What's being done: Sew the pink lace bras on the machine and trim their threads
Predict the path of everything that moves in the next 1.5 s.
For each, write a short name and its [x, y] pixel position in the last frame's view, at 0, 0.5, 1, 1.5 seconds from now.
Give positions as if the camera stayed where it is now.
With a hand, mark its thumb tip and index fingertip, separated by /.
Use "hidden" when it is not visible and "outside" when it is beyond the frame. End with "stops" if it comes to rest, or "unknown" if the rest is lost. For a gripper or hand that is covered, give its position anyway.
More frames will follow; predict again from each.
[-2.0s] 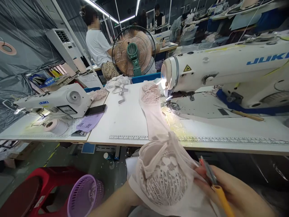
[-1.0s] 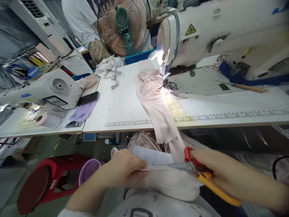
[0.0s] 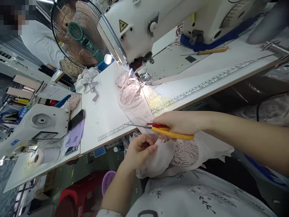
scissors with orange and red handles: [159, 129] [157, 130] [159, 130] [190, 159]
pink lace bra: [174, 156] [174, 155] [173, 156] [165, 153]
left hand: [158, 146]/[152, 149] [161, 146]/[153, 147] [160, 141]/[160, 146] [156, 142]/[154, 148]
right hand: [162, 137]/[164, 135] [161, 135]/[165, 132] [160, 137]/[165, 132] [183, 170]/[195, 170]

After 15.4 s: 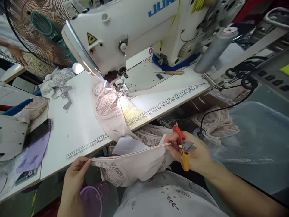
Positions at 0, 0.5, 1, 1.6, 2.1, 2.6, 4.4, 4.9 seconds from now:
scissors with orange and red handles: [184, 148] [175, 150] [181, 148] [179, 152] [178, 151] [176, 149] [125, 116] [125, 145]
pink lace bra: [135, 164] [159, 162] [159, 160] [156, 160] [156, 160] [154, 161] [143, 179] hidden
pink lace bra: [110, 112] [110, 112] [110, 112] [110, 112] [110, 112] [110, 112] [110, 112] [112, 149]
left hand: [90, 161]/[88, 162] [157, 156]/[158, 149] [161, 150]/[156, 153] [157, 147]/[153, 150] [157, 148]/[153, 150] [157, 147]/[149, 148] [129, 186]/[134, 172] [90, 157]/[76, 146]
right hand: [165, 147]/[170, 145] [162, 148]/[167, 148] [172, 158]/[178, 147] [169, 159]/[174, 150] [169, 154]/[181, 152] [162, 151]/[169, 151] [124, 119]/[129, 116] [105, 150]/[107, 145]

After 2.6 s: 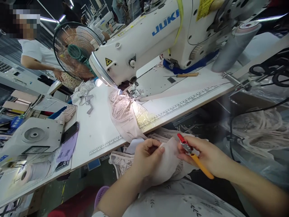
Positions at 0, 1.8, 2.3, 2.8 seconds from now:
scissors with orange and red handles: [192, 154] [138, 119] [138, 145] [162, 140]
pink lace bra: [166, 163] [155, 177] hidden hidden
pink lace bra: [123, 113] [123, 113] [127, 149] [139, 153]
left hand: [168, 148]/[162, 150] [142, 182]/[147, 170] [109, 153]/[98, 142] [109, 165]/[119, 157]
right hand: [175, 154]/[184, 155] [138, 121]/[142, 119] [121, 147]/[122, 143] [145, 155]/[150, 152]

